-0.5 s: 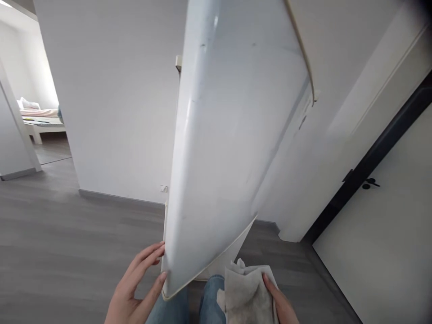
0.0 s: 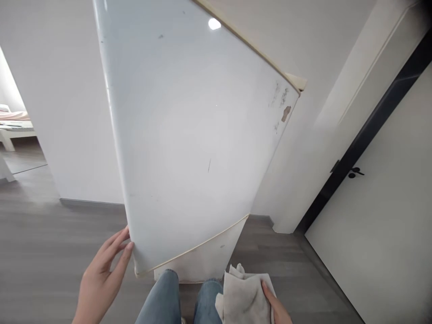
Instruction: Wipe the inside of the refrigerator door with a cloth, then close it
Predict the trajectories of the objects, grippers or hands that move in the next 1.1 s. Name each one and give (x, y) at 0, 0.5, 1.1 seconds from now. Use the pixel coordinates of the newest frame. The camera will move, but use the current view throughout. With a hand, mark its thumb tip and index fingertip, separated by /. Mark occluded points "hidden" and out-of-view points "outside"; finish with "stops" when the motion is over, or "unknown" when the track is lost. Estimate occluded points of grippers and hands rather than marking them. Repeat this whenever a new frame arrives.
white upper refrigerator door: (199, 140) (205, 135) (209, 139)
light grey cleaning cloth: (244, 298) (241, 295) (236, 293)
left hand: (132, 245)/(130, 231) (137, 206)/(137, 198) (146, 189)/(145, 183)
right hand: (261, 270)/(254, 285) (256, 267)/(250, 281) (251, 270)/(247, 279)

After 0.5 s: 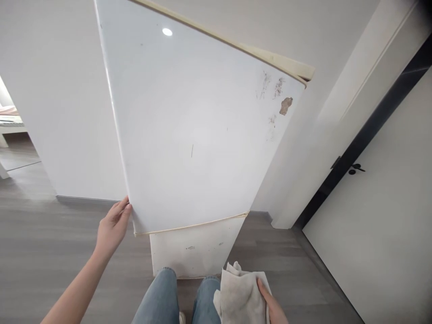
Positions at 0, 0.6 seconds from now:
left hand: (130, 206)/(130, 198) (140, 188)/(140, 181)

